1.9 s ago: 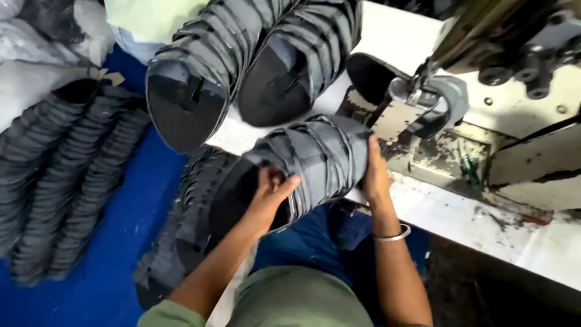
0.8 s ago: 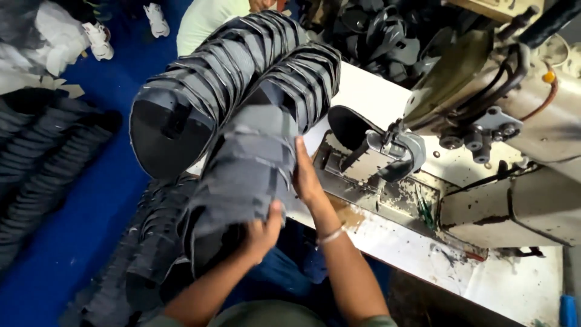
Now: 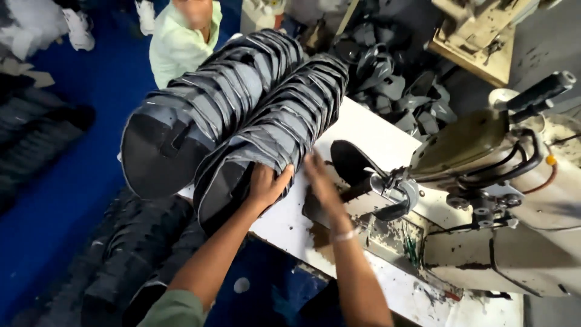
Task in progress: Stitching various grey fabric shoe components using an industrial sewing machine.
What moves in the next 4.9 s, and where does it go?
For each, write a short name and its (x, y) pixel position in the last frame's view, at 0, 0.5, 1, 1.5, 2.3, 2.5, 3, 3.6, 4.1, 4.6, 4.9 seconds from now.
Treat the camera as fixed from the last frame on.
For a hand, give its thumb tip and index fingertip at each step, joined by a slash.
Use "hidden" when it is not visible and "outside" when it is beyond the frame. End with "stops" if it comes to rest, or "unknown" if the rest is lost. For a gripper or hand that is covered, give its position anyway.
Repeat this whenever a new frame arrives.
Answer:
stack of grey shoe uppers: (247, 171) (246, 161) (251, 157) (260, 171) (257, 175) (255, 178) (253, 175) (248, 170) (239, 167) (242, 150) (242, 150)
grey fabric shoe upper: hidden hidden hidden hidden hidden hidden hidden hidden (224, 179) (219, 212) (290, 224)
left hand: (290, 169)/(283, 154) (290, 163)/(281, 143) (275, 160)/(252, 147) (275, 135)/(281, 136) (277, 130)/(271, 127) (269, 125)/(267, 122) (271, 122)/(268, 120) (256, 192)/(246, 180) (278, 163)/(271, 150) (277, 205)/(256, 197) (306, 276)/(305, 264)
right hand: (310, 156)/(313, 148) (330, 244)/(327, 235) (336, 242)/(333, 240) (337, 243)/(334, 242) (296, 158)/(305, 155) (292, 162)/(302, 152) (285, 146)/(296, 147) (289, 151)/(300, 144) (292, 180)/(290, 163) (316, 236)/(309, 227) (338, 258)/(335, 235)

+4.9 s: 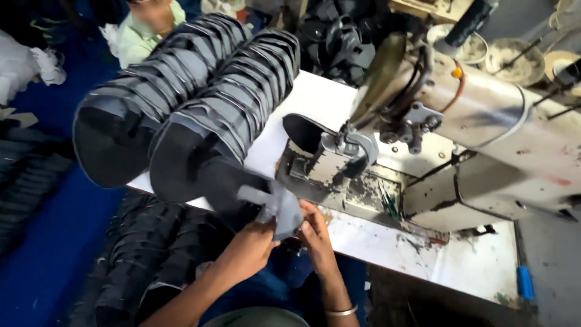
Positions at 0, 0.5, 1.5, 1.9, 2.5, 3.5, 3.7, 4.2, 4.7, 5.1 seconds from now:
grey fabric shoe upper: (254, 200) (301, 199) (300, 219) (287, 215) (288, 233) (289, 220) (295, 209) (320, 146) (320, 154) (324, 148)
left hand: (276, 244)/(274, 235) (290, 267)/(309, 249) (280, 282)/(268, 223) (261, 255)/(251, 211) (277, 268)/(273, 234) (291, 270)/(295, 251) (308, 257)/(313, 239) (335, 186)/(334, 160) (320, 174)/(322, 154) (325, 173)/(327, 150)
right hand: (304, 222)/(302, 204) (329, 240)/(315, 213) (324, 255)/(293, 232) (320, 248)/(324, 228) (293, 259)/(289, 248) (306, 257)/(301, 247) (314, 244)/(312, 234) (339, 181)/(349, 178) (488, 204)/(508, 209) (476, 216)/(493, 221)

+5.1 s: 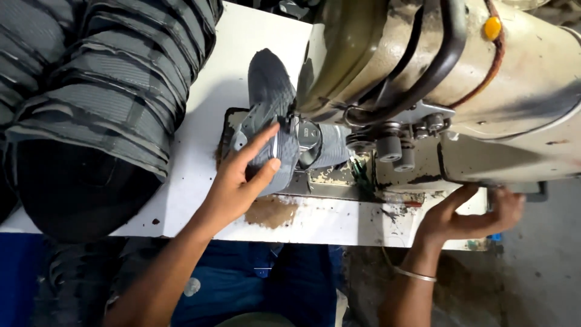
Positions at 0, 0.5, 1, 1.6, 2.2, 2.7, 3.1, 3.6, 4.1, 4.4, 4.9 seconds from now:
grey fabric shoe upper: (330, 145) (309, 137) (335, 2) hidden hidden hidden hidden hidden hidden hidden hidden
grey fabric shoe upper: (271, 125) (264, 118) (264, 119) (256, 138) (259, 154) (262, 145) (257, 135) (254, 129) (259, 114) (256, 113) (247, 138)
left hand: (278, 164)/(276, 127) (282, 163)/(281, 124) (275, 164)/(276, 125) (257, 196)/(261, 169) (252, 162)/(255, 129) (256, 138)/(255, 107) (245, 184)/(249, 160) (260, 159)/(257, 124) (273, 131)/(269, 95) (259, 124)/(236, 91) (260, 145)/(252, 119)
right hand: (477, 183)/(500, 191) (327, 142)/(337, 114) (364, 63)/(363, 50) (294, 164)/(277, 154) (282, 170)/(280, 143) (282, 193)/(275, 198) (263, 184)/(260, 182) (278, 164)/(273, 153) (278, 180)/(272, 168) (276, 161)/(266, 154) (278, 161)/(270, 149)

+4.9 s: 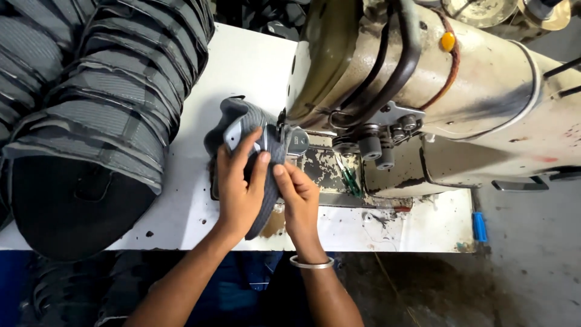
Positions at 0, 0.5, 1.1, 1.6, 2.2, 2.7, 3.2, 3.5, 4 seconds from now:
grey fabric shoe upper: (252, 150) (256, 132) (284, 130) (263, 135) stops
grey fabric shoe upper: hidden hidden hidden (96, 193) (177, 235) (230, 254) (233, 259) (227, 220) (251, 145)
left hand: (265, 156)/(258, 132) (273, 127)/(264, 102) (304, 107)/(317, 87) (176, 179)/(126, 170) (241, 243)/(224, 229) (244, 314)/(240, 293) (237, 296)/(215, 249) (265, 285)/(264, 266) (287, 200)/(280, 167)
right hand: (281, 171)/(272, 160) (277, 204)/(271, 194) (297, 217)/(297, 215) (296, 212)/(297, 211) (292, 209)/(293, 208) (266, 294)/(272, 252) (260, 287)/(258, 269) (274, 259)/(270, 246) (297, 178)/(306, 166)

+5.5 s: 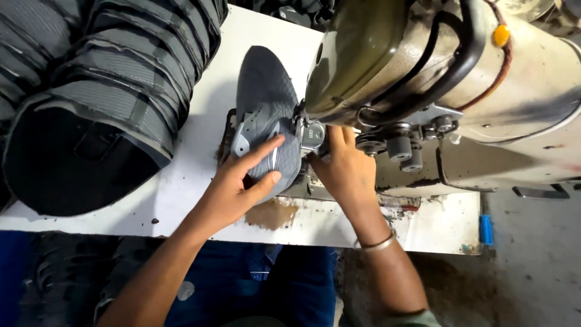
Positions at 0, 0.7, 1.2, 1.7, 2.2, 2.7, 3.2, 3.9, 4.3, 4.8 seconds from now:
grey fabric shoe upper: (268, 125) (267, 129) (270, 157) (266, 154) (272, 143) (269, 134) (262, 138) (262, 132) (261, 141) (265, 126)
left hand: (279, 178)/(284, 140) (268, 205)/(264, 170) (259, 192)/(253, 152) (259, 164)/(254, 126) (261, 138)/(256, 103) (256, 184)/(251, 146) (263, 160)/(251, 117) (271, 168)/(262, 142) (276, 144)/(264, 115) (281, 107)/(267, 80)
right hand: (310, 155)/(327, 122) (325, 169)/(303, 173) (293, 175)/(287, 151) (287, 182)/(279, 163) (269, 189)/(260, 176) (282, 166)/(271, 160) (281, 180)/(270, 170) (290, 165)/(277, 157) (289, 173)/(283, 153) (294, 201)/(289, 189)

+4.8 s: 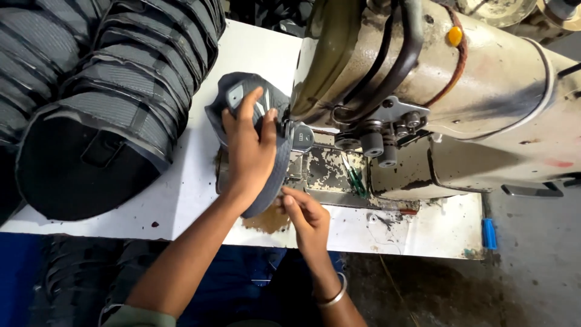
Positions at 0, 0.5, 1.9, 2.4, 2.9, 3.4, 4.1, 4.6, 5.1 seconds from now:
grey fabric shoe upper: (259, 132) (286, 131) (311, 164) (311, 164) (311, 164) (311, 164) (311, 164) (326, 146) hidden
grey fabric shoe upper: hidden hidden (225, 241) (239, 219) (246, 143) (257, 145) (255, 143) (254, 138) (254, 138)
left hand: (273, 114)/(260, 90) (307, 100)/(313, 99) (225, 297)/(220, 283) (255, 284)/(247, 256) (284, 215)/(280, 179) (269, 193)/(272, 160) (262, 190)/(268, 156) (267, 186)/(272, 151) (263, 202)/(257, 170)
right hand: (289, 202)/(284, 191) (289, 213)/(288, 211) (229, 306)/(235, 272) (269, 258)/(266, 246) (291, 182)/(300, 170) (330, 198)/(339, 185) (472, 190)/(513, 200) (321, 145)/(324, 129) (353, 151)/(348, 147)

